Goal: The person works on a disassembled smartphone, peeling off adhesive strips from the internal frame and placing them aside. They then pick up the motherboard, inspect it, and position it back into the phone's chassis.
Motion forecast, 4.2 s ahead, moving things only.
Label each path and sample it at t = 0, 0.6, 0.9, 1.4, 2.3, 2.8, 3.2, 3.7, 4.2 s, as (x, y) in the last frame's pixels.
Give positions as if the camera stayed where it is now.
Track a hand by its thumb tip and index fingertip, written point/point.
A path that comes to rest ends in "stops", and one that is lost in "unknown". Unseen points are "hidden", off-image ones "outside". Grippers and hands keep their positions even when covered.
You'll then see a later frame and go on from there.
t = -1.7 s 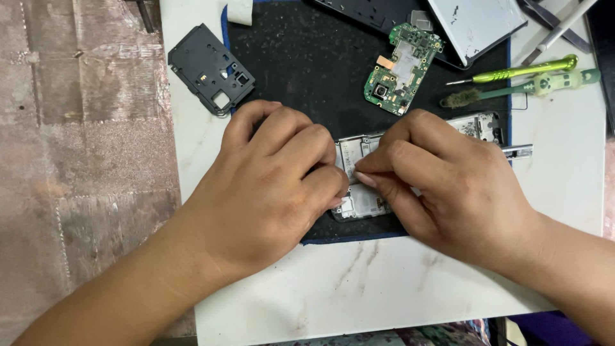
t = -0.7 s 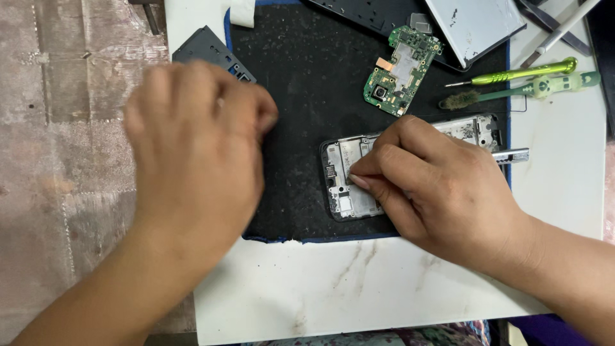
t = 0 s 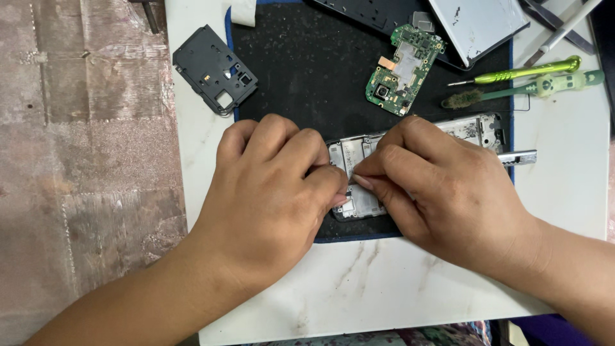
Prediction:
silver utility knife: (515, 158) (508, 161) (502, 157) (494, 159) (496, 158) (501, 158) (501, 149) (497, 152) (519, 147)
left hand: (341, 196)/(333, 192) (253, 94)/(243, 83) (306, 133)/(280, 69) (342, 235)/(331, 136) (345, 235)/(335, 138) (344, 235)/(334, 137) (335, 234)/(334, 137) (336, 227)/(334, 135) (340, 231)/(332, 135)
right hand: (369, 183)/(375, 175) (366, 186)/(369, 178) (359, 195)/(361, 182) (350, 200)/(350, 189) (353, 200)/(356, 188) (357, 205)/(359, 194) (360, 194)/(369, 184) (360, 214)/(354, 197) (366, 186)/(371, 178)

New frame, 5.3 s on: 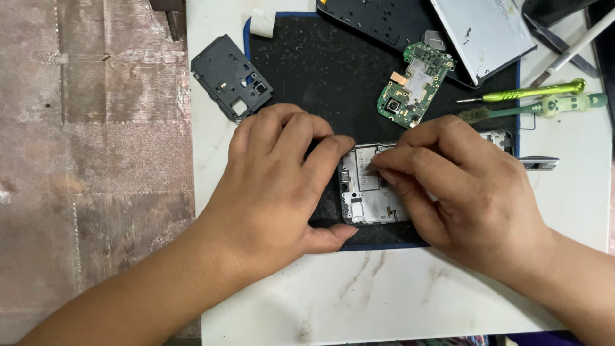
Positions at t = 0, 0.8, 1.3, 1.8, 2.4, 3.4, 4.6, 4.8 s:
silver utility knife: (536, 163) (521, 163) (537, 192) (543, 210) (534, 189) (533, 209) (509, 169) (509, 168)
silver phone chassis with black rim: (377, 185) (366, 188) (355, 196) (347, 204) (349, 204) (347, 203) (352, 195) (354, 195)
left hand: (348, 238)/(344, 143) (359, 242)/(353, 143) (357, 240)/(348, 142) (358, 244)/(345, 145) (359, 245)/(344, 145) (351, 242)/(343, 162) (352, 240)/(340, 166) (354, 243)/(340, 167)
right hand: (392, 174)/(386, 160) (365, 186)/(370, 171) (367, 191)/(365, 173) (371, 201)/(358, 176) (363, 201)/(361, 186) (375, 206)/(363, 183) (361, 196)/(364, 183) (362, 196)/(365, 185)

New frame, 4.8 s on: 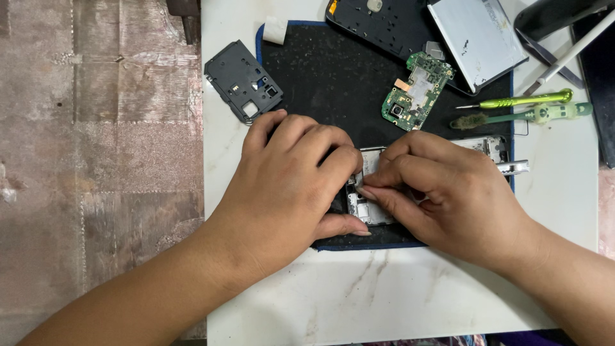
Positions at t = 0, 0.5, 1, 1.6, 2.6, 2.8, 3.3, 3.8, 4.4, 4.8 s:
silver utility knife: (511, 167) (516, 165) (519, 164) (517, 166) (530, 164) (531, 166) (587, 155) (574, 152) (575, 146) (571, 157)
silver phone chassis with black rim: (375, 188) (404, 195) (404, 195) (404, 195) (404, 195) (404, 195) (404, 195) (404, 195) (404, 195) (409, 194)
small pale adhesive strip: hidden hidden (368, 189) (369, 186) (376, 178) (371, 169) (352, 142) (253, 42) hidden hidden
left hand: (367, 241)/(353, 168) (364, 207)/(357, 180) (365, 204)/(357, 180) (361, 204)/(360, 182) (362, 192)/(358, 170) (361, 190)/(359, 183) (349, 146)/(333, 143) (230, 65)/(218, 68) (379, 267)/(369, 141) (374, 254)/(367, 137)
right hand: (374, 196)/(376, 186) (376, 202)/(380, 189) (377, 198)/(385, 187) (377, 195)/(385, 186) (388, 185)/(394, 175) (391, 186)/(395, 177) (422, 145)/(431, 137) (412, 149)/(412, 139) (423, 140)/(419, 128) (408, 158)/(418, 148)

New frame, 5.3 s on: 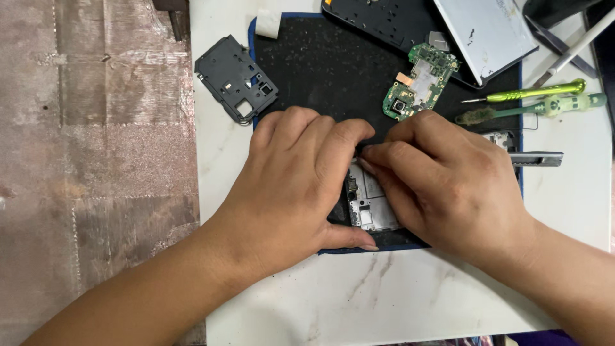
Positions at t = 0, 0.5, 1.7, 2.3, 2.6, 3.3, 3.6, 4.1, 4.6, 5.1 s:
silver utility knife: (533, 159) (530, 166) (528, 159) (527, 151) (527, 151) (525, 160) (519, 163) (515, 160) (524, 168) (507, 149)
right hand: (381, 171)/(376, 154) (378, 168)/(371, 152) (380, 168)/(375, 157) (382, 173)/(372, 158) (382, 174)/(372, 160) (377, 168)/(377, 159) (378, 169)/(371, 161) stops

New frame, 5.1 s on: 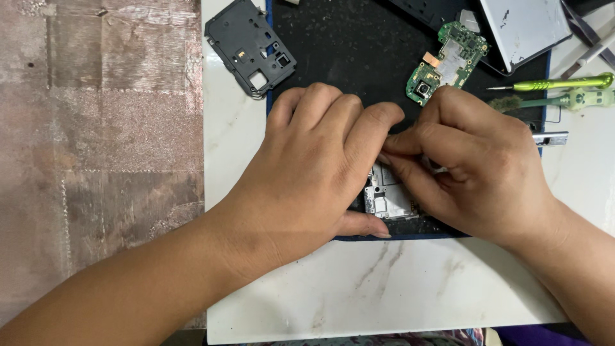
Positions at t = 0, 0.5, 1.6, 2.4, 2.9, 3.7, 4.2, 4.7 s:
silver utility knife: (549, 139) (598, 138) outside outside outside outside outside outside
silver phone chassis with black rim: (394, 186) (417, 178) stops
left hand: (390, 245)/(392, 113) (397, 232)/(391, 127) (272, 33)/(275, 27) (393, 230)/(397, 139) (387, 237)/(402, 152) (391, 232)/(407, 146) stops
right hand: (396, 158)/(395, 147) (416, 141)/(431, 134) (449, 120)/(452, 107) (432, 153)/(430, 138) (437, 147)/(432, 133) (433, 149)/(429, 136) (435, 146)/(434, 134) (432, 149)/(429, 134)

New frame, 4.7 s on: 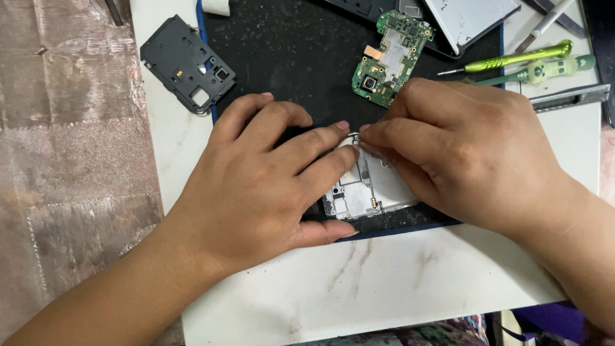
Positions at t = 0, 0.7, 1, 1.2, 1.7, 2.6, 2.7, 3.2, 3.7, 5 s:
silver utility knife: (565, 98) (552, 99) (552, 102) (553, 104) (545, 93) (548, 97) (549, 95) (549, 102) (539, 98) (540, 96)

